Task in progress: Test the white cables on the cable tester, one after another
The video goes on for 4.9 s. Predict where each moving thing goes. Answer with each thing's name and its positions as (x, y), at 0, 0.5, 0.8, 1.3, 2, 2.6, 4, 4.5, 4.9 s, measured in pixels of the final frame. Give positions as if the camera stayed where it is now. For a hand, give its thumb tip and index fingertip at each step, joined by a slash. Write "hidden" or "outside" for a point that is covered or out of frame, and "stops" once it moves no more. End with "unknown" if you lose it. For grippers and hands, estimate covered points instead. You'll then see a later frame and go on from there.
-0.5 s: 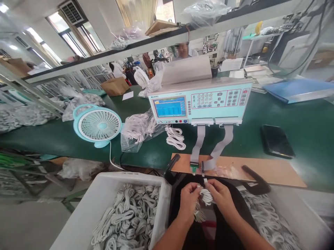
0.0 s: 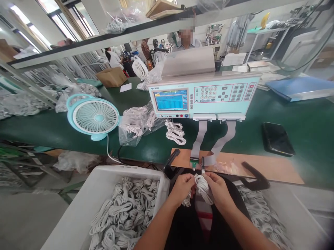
coiled white cable: (187, 200) (192, 197) (193, 196) (191, 200) (189, 199) (205, 215) (209, 231) (202, 191) (203, 189)
left hand: (198, 178)/(197, 185) (194, 173)/(195, 180) (195, 173)/(197, 176) (197, 171)/(197, 178) (196, 168)/(195, 178) (199, 181)/(203, 189) (209, 215)/(215, 212) (197, 183)/(199, 181) (196, 179)/(197, 179)
right hand: (203, 174)/(203, 180) (202, 174)/(203, 179) (202, 175)/(202, 179) (202, 174)/(199, 174) (202, 173)/(200, 174) (249, 207)/(249, 203) (209, 211)/(213, 219) (202, 177)/(201, 180) (202, 177)/(200, 180)

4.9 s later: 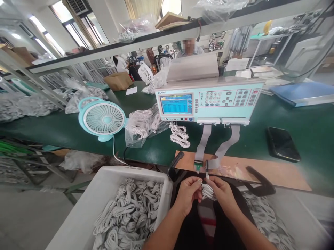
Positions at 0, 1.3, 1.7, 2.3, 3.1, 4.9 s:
coiled white cable: hidden hidden hidden (127, 220) (216, 230) hidden
coiled white cable: hidden hidden hidden (121, 217) (208, 225) hidden
left hand: (201, 181)/(201, 182) (167, 183)/(170, 182) outside/(141, 241) (121, 199)/(126, 195) (205, 186)/(206, 195) unknown

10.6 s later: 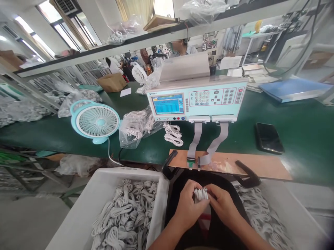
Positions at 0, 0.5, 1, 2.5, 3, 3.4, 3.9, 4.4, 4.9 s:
coiled white cable: (201, 194) (197, 190) (197, 186) (195, 184) (194, 184) (194, 184) (193, 185) (203, 194) hidden
coiled white cable: hidden hidden hidden hidden hidden hidden (174, 205) (199, 205) (220, 218)
coiled white cable: hidden hidden hidden hidden hidden hidden (157, 231) (183, 224) (203, 236)
left hand: (203, 199)/(202, 192) (196, 182)/(196, 182) (195, 179)/(196, 177) (180, 175)/(184, 180) outside/(131, 243) outside (168, 182)/(174, 186) (196, 179)/(196, 190) (211, 187)/(214, 189)
right hand: (206, 193)/(204, 197) (197, 177)/(197, 181) (198, 175)/(197, 178) (195, 176)/(197, 174) unknown

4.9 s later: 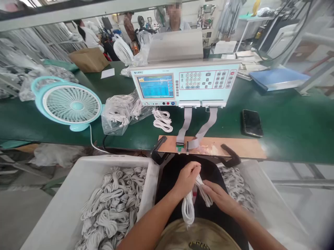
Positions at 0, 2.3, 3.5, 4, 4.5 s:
coiled white cable: (204, 192) (202, 227) (187, 168) (187, 166) (187, 169)
coiled white cable: (188, 208) (180, 223) (170, 196) (173, 190) (176, 189)
left hand: (197, 168)/(200, 169) (209, 204)/(206, 209) (181, 160)/(182, 165) (180, 155)/(180, 164) (181, 154)/(181, 162)
right hand: (202, 186)/(200, 193) (201, 226)/(201, 236) (186, 157)/(186, 161) (186, 155)/(186, 159) (185, 156)/(183, 158)

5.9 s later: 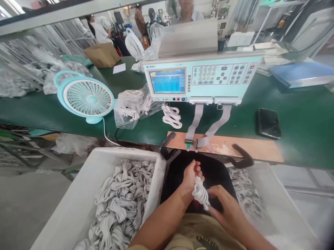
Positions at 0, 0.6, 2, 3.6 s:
coiled white cable: (200, 192) (199, 180) (197, 166) hidden
left hand: (195, 158)/(199, 164) (194, 170)/(196, 169) (189, 154)/(189, 161) (151, 186)/(152, 174)
right hand: (212, 201)/(210, 194) (204, 173)/(200, 175) (194, 154)/(194, 158) unknown

